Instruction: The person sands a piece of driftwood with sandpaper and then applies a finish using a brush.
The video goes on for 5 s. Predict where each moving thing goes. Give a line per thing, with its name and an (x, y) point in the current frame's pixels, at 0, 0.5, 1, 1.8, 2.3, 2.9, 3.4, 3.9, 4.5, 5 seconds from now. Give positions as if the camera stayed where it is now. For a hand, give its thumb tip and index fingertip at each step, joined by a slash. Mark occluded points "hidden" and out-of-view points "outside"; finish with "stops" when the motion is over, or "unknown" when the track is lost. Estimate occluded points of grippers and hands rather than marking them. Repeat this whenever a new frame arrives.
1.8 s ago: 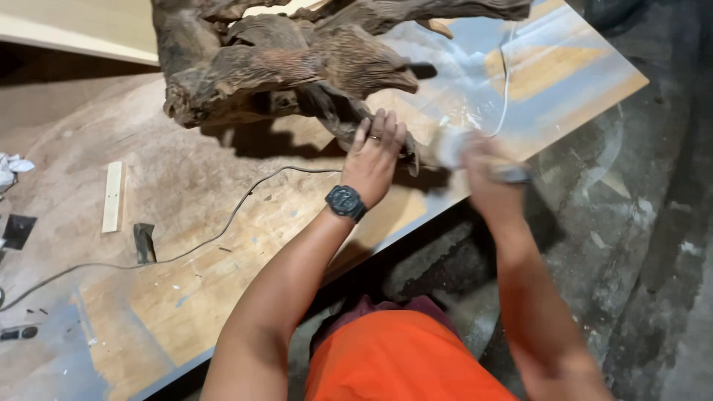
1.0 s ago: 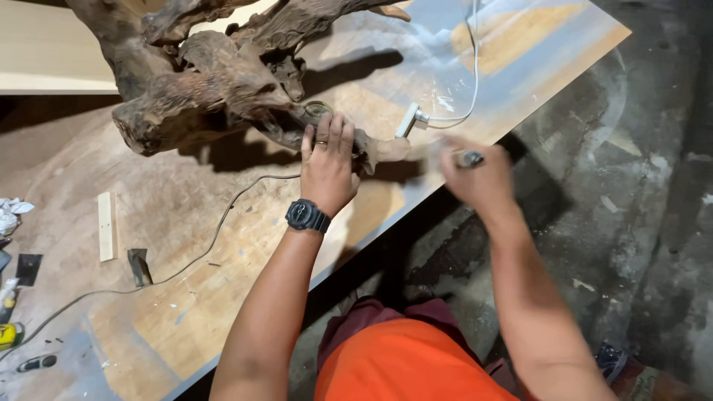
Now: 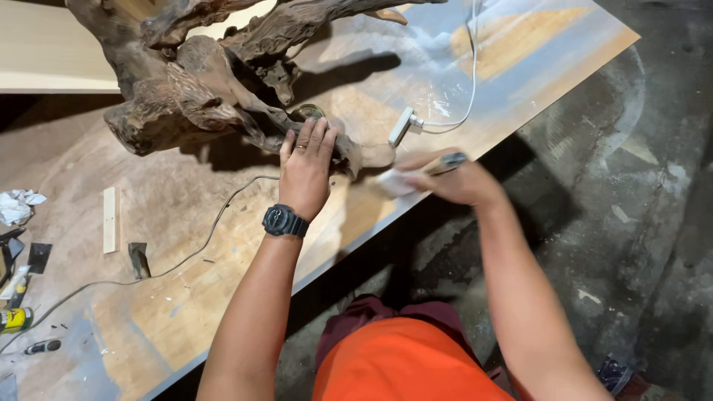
wooden-handled paintbrush: (414, 176) (431, 133) (389, 166) (412, 163) (420, 155) (365, 79) (279, 54) (285, 42) (287, 39) (276, 61)
left hand: (326, 167)/(332, 129) (321, 164)/(332, 129) (320, 166)/(332, 130) (323, 161)/(331, 131) (327, 167)/(330, 132) (366, 152)/(341, 141) (355, 135)/(346, 134) stops
right hand: (406, 183)/(398, 167) (413, 141)/(416, 122) (381, 179)/(378, 168) (406, 166)/(405, 162) (401, 149)/(401, 149) (361, 81)/(359, 64) (287, 74)/(275, 61) (287, 57)/(275, 42) (285, 51)/(276, 35) (275, 65)/(264, 58)

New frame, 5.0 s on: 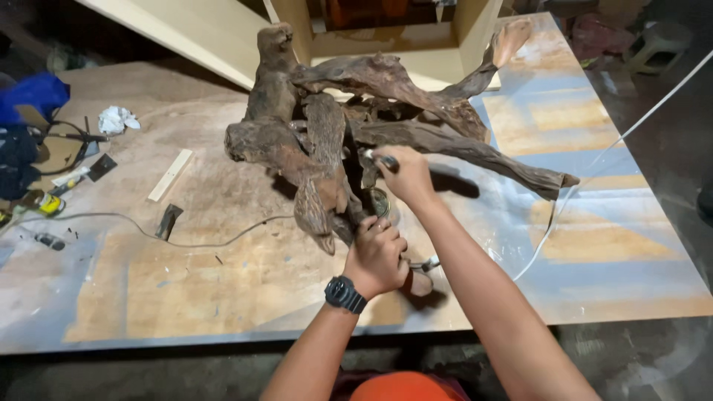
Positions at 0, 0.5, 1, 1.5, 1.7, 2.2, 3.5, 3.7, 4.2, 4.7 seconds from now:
wooden-handled paintbrush: (379, 159) (385, 154) (374, 174) (362, 161) (373, 156) (389, 157) (381, 166) (378, 159) (414, 155) (368, 152)
right hand: (376, 161)/(371, 153) (380, 162)/(379, 153) (370, 174)/(368, 172) (363, 169)/(363, 156) (370, 162)/(365, 153) (388, 164)/(386, 153) (381, 171)/(373, 165) (385, 168)/(374, 161) (411, 166)/(407, 152) (377, 155)/(371, 152)

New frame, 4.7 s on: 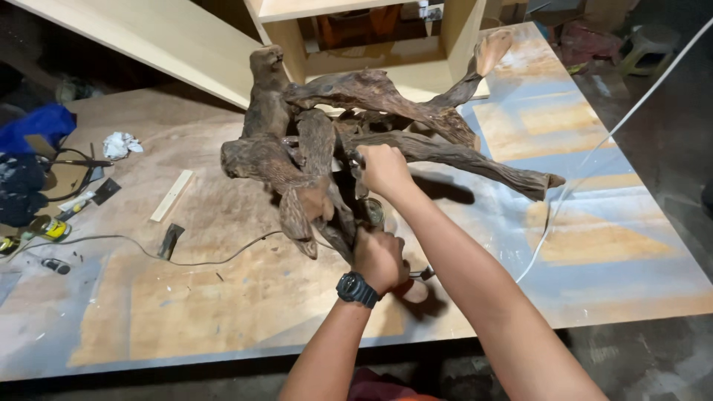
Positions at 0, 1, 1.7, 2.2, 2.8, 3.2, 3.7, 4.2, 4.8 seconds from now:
wooden-handled paintbrush: (359, 163) (432, 194) (384, 159) (371, 168) (381, 156) (379, 155) (365, 159) (359, 156) (359, 148)
right hand: (367, 165)/(362, 163) (426, 187)/(424, 186) (374, 167)/(378, 154) (364, 173)/(361, 162) (376, 162)/(375, 150) (372, 166)/(374, 154) (360, 167)/(358, 155) (355, 164)/(354, 154) (357, 162)/(369, 160)

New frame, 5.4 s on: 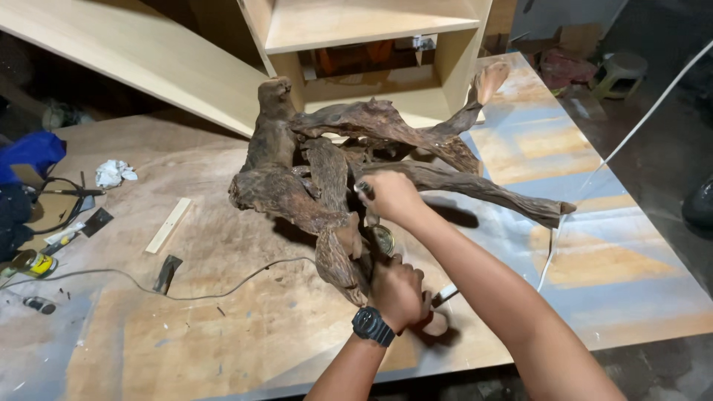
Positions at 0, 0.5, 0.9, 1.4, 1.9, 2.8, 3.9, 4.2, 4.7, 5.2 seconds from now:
wooden-handled paintbrush: (363, 187) (374, 187) (363, 200) (351, 198) (354, 197) (378, 184) (444, 285) (427, 280) (423, 273) (424, 273)
left hand: (428, 294)/(416, 281) (428, 298)/(415, 286) (426, 298)/(414, 285) (424, 294)/(415, 285) (423, 293)/(416, 285) (423, 295)/(413, 284) (427, 292)/(415, 278) (436, 285)/(432, 265) (430, 275)/(418, 276) (428, 276)/(418, 275)
right hand: (361, 195)/(360, 185) (377, 198)/(388, 197) (374, 217)/(372, 202) (368, 208)/(368, 204) (372, 211)/(375, 206) (383, 196)/(390, 193) (438, 284)/(434, 282) (426, 285)/(416, 276) (391, 229)/(377, 202) (382, 217)/(370, 202)

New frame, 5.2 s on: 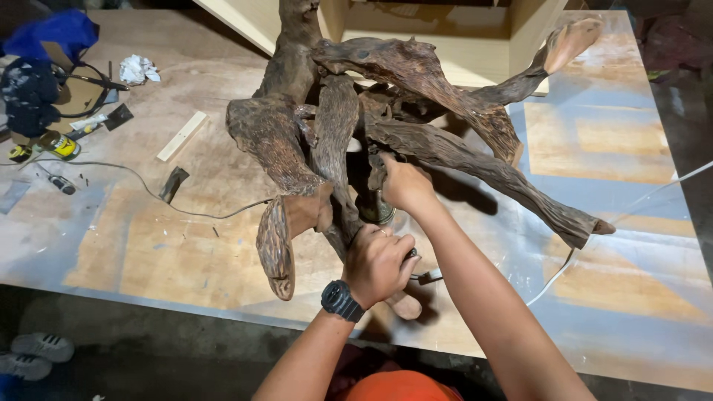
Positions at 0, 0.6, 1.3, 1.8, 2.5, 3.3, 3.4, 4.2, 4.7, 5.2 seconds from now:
wooden-handled paintbrush: (411, 254) (411, 254) (418, 227) (421, 224) (445, 225) (401, 170) (415, 174) (413, 184) (465, 267) (461, 266)
left hand: (415, 259)/(403, 255) (415, 260)/(405, 255) (418, 234)/(405, 236) (388, 253)/(401, 255) (410, 224)/(408, 220) (418, 231)/(409, 235) (418, 232)/(410, 235) (417, 234)/(408, 239) (408, 229)/(396, 215) (405, 182)/(381, 153)
right hand: (387, 180)/(380, 159) (403, 176)/(395, 165) (427, 199)/(418, 218) (418, 223)/(410, 221) (437, 231)/(439, 222) (395, 173)/(405, 169) (404, 175)/(417, 170) (408, 187)/(419, 180) (462, 265)/(468, 257) (452, 266)/(462, 253)

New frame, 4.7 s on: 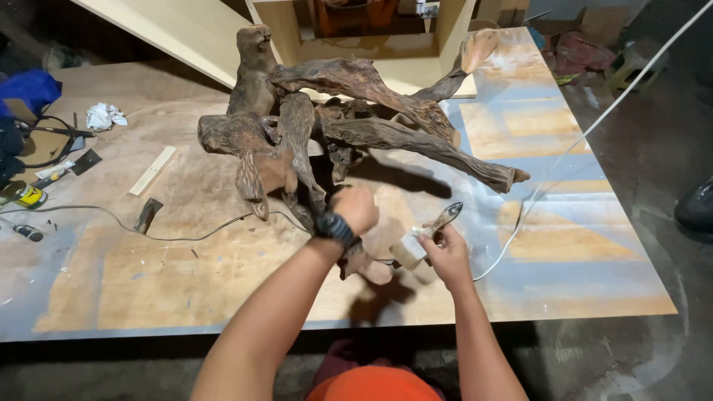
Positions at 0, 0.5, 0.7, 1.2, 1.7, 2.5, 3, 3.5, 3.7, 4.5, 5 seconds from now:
wooden-handled paintbrush: (424, 235) (418, 230) (413, 232) (430, 238) (379, 169) (350, 147) (342, 157) (391, 232) (400, 245) (395, 300) (386, 301)
left hand: (372, 212)/(360, 203) (363, 172)/(340, 152) (362, 173)/(353, 175) (394, 211)/(388, 212) (372, 271)/(366, 260) (373, 273)/(367, 265) (374, 274)/(368, 266) (373, 276)/(368, 264) (374, 270)/(372, 259) (363, 292)/(358, 285) (319, 296)/(328, 293)
right hand: (421, 233)/(426, 226) (411, 231)/(417, 219) (407, 234)/(413, 222) (423, 235)/(431, 228) (368, 174)/(375, 163) (340, 162)/(343, 155) (338, 166)/(336, 154) (382, 236)/(377, 225) (389, 252)/(384, 250) (369, 294)/(360, 292) (383, 277)/(376, 261)

